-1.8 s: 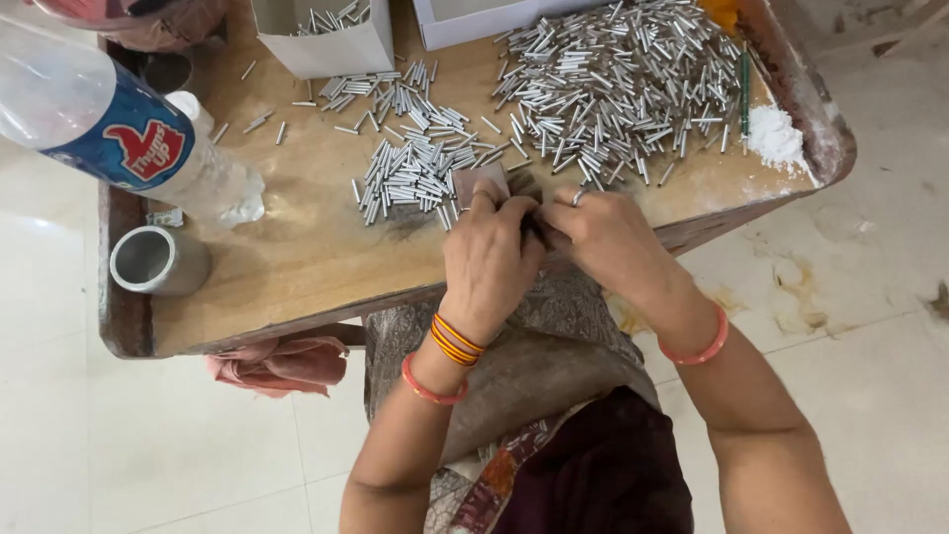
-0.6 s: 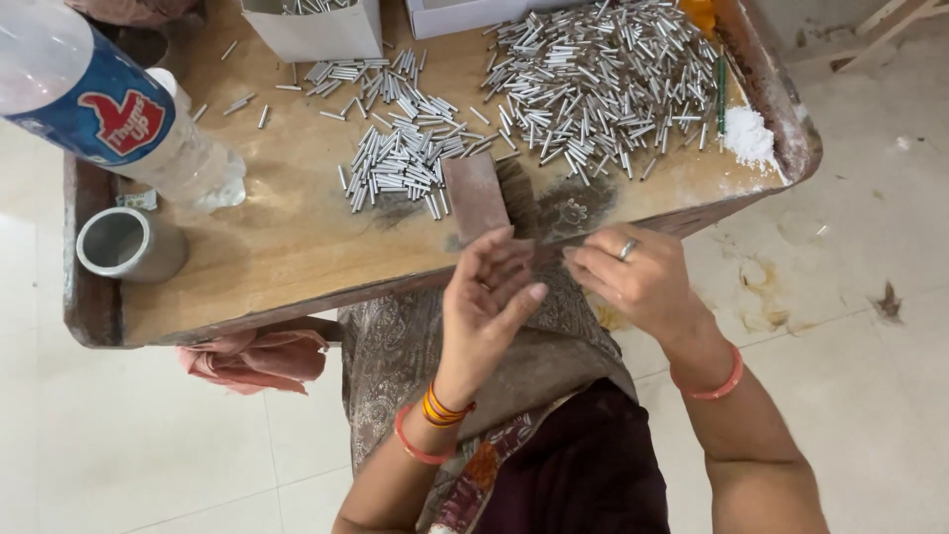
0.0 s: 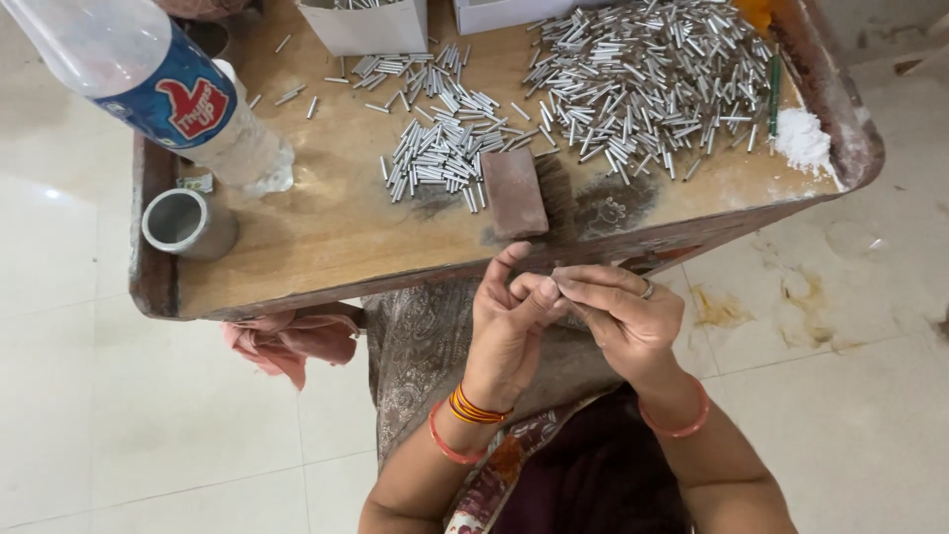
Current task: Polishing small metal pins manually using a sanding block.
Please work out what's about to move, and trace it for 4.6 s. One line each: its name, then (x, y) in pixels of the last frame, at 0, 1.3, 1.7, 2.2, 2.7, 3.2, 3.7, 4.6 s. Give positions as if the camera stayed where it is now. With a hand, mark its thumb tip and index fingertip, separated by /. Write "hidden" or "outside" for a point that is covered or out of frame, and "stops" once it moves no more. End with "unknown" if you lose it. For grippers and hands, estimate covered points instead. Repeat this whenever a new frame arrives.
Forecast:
small silver metal pin: hidden (566, 289) (563, 291) (549, 295) (551, 298) (540, 300) (541, 302) hidden
left hand: (547, 284)/(529, 247) (558, 295)/(518, 252) (552, 292)/(499, 267) (538, 295)/(485, 267) (542, 300)/(480, 265) (532, 300)/(479, 273) (534, 303)/(482, 293) (519, 286)/(483, 268)
right hand: (565, 296)/(568, 280) (587, 283)/(584, 278) (578, 287)/(586, 276) (562, 305)/(561, 289) (565, 301)/(564, 288) (552, 315)/(551, 300) (559, 308)/(561, 301) (525, 330)/(531, 267)

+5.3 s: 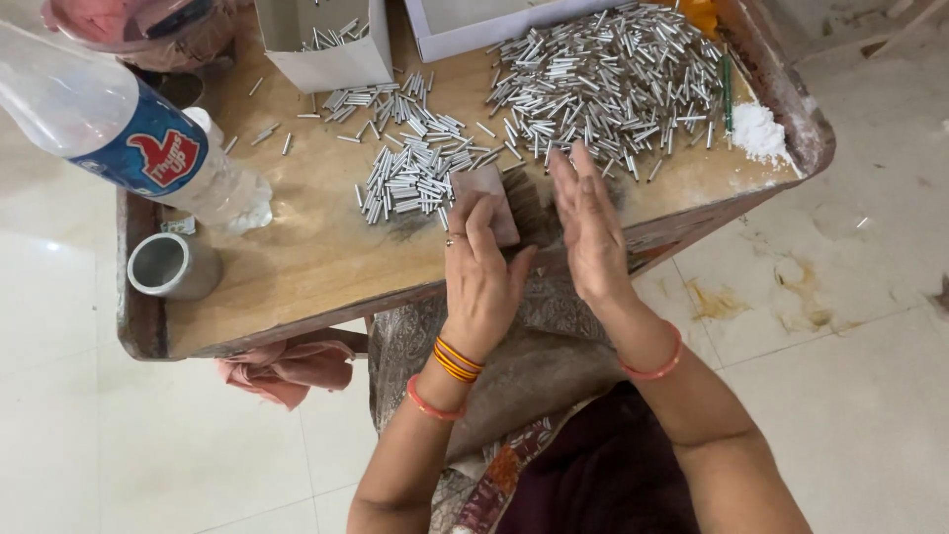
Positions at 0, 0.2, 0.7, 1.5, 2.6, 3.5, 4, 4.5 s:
small silver metal pin: hidden hidden hidden hidden hidden (509, 275) (533, 303) (524, 303)
left hand: (528, 253)/(492, 197) (528, 247)/(491, 196) (528, 215)/(524, 188) (536, 258)/(517, 190) (525, 299)/(512, 260) (503, 284)/(501, 272) (524, 312)/(470, 274) (511, 304)/(459, 291)
right hand: (587, 189)/(575, 143) (569, 200)/(560, 150) (547, 215)/(543, 202) (596, 249)/(597, 219) (548, 299)/(540, 290) (560, 274)/(557, 269) (551, 298)/(549, 293) (534, 323)/(525, 275)

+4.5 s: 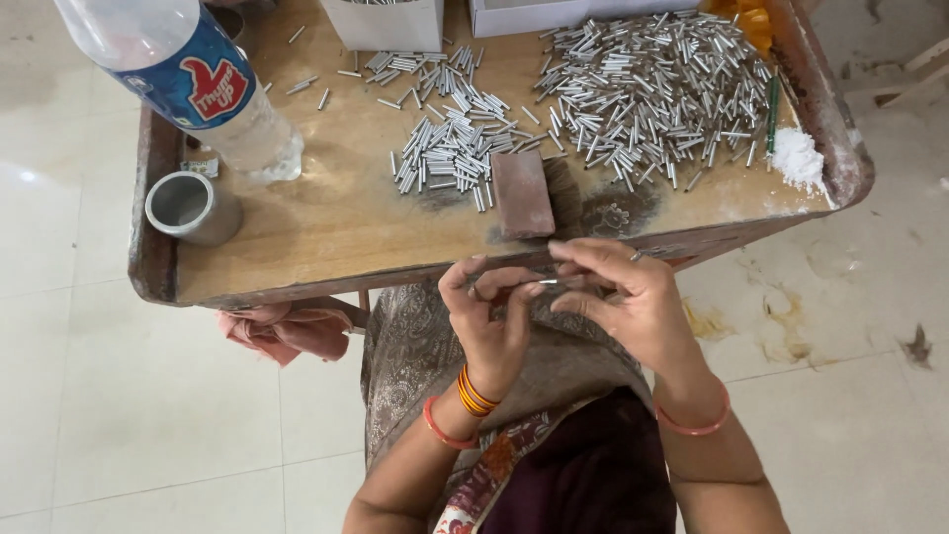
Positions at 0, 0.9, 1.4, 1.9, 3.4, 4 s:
small silver metal pin: (546, 282) (547, 243) hidden hidden hidden hidden
left hand: (530, 282)/(482, 262) (526, 257)/(494, 231) (554, 228)/(527, 174) (556, 205)/(556, 178) (547, 270)/(521, 231) (440, 185)/(436, 179)
right hand: (557, 301)/(555, 250) (572, 244)/(562, 237) (628, 188)/(629, 124) (573, 209)/(572, 187) (562, 292)/(569, 265) (610, 210)/(609, 207)

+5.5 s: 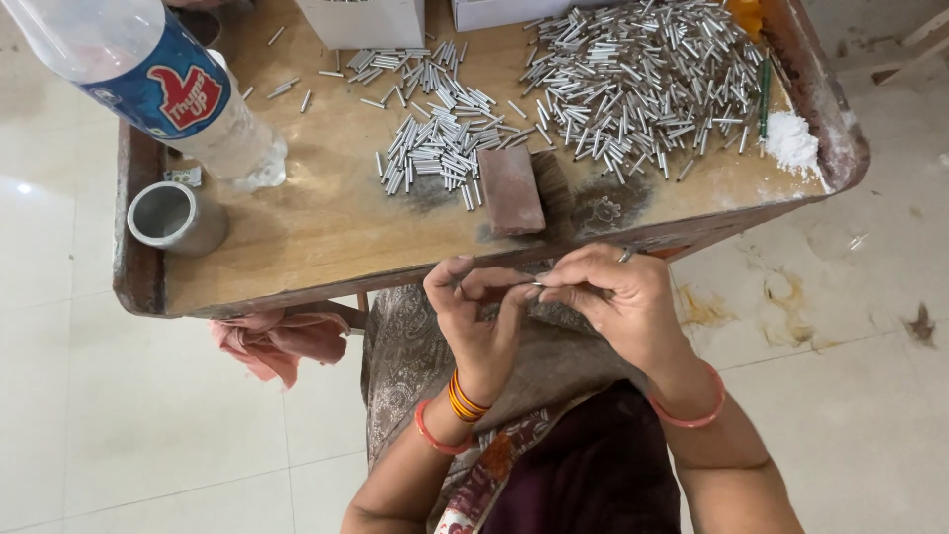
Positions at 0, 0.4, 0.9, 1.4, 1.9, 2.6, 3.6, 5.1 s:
left hand: (524, 285)/(472, 263) (530, 296)/(469, 261) (528, 293)/(479, 261) (555, 235)/(533, 167) (550, 192)/(545, 158) (561, 224)/(547, 159) (538, 268)/(513, 231) (543, 282)/(498, 239)
right hand: (548, 292)/(548, 275) (549, 300)/(549, 288) (550, 292)/(542, 278) (614, 182)/(596, 135) (566, 190)/(567, 174) (606, 215)/(612, 198) (551, 289)/(561, 263) (568, 272)/(568, 266)

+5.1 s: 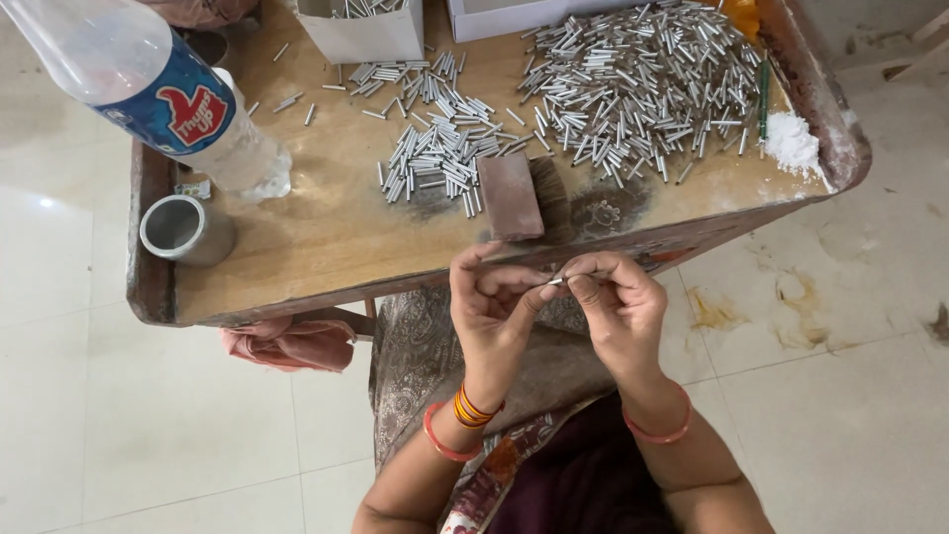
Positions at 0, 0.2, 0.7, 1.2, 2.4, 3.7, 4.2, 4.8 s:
small silver metal pin: (555, 282) (552, 281) (538, 285) (538, 297) (543, 266) hidden hidden hidden
left hand: (548, 287)/(502, 246) (547, 287)/(489, 246) (525, 284)/(474, 260) (535, 300)/(473, 263) (524, 280)/(493, 254) (552, 204)/(543, 188) (555, 246)/(534, 180) (554, 265)/(520, 224)
right hand: (573, 278)/(573, 271) (567, 277)/(569, 271) (549, 294)/(547, 270) (556, 300)/(554, 287) (573, 257)/(572, 240) (564, 205)/(568, 190) (602, 232)/(602, 206) (558, 289)/(572, 264)

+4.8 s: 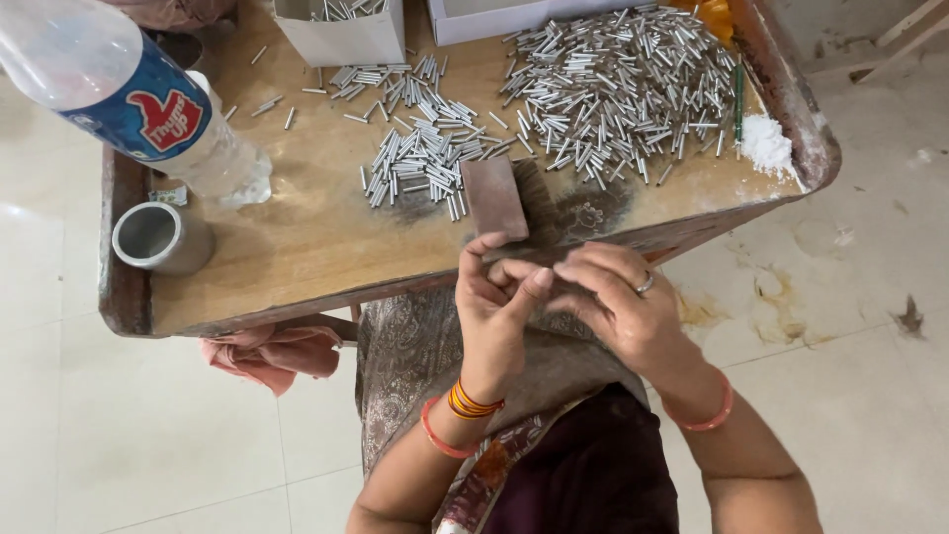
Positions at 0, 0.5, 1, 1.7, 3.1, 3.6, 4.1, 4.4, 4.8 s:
small silver metal pin: hidden hidden (488, 251) (537, 290) (513, 307) hidden hidden hidden hidden
left hand: (543, 274)/(508, 235) (479, 256)/(473, 243) (482, 251)/(480, 242) (528, 297)/(469, 264) (510, 312)/(455, 289) (498, 303)/(455, 279) (535, 247)/(508, 189) (517, 235)/(517, 204) (532, 226)/(530, 200)
right hand: (548, 298)/(561, 273) (573, 241)/(570, 240) (572, 250)/(571, 246) (548, 286)/(553, 282) (530, 319)/(525, 308) (522, 307)/(517, 288) (589, 198)/(573, 153) (553, 230)/(549, 210) (546, 228)/(544, 208)

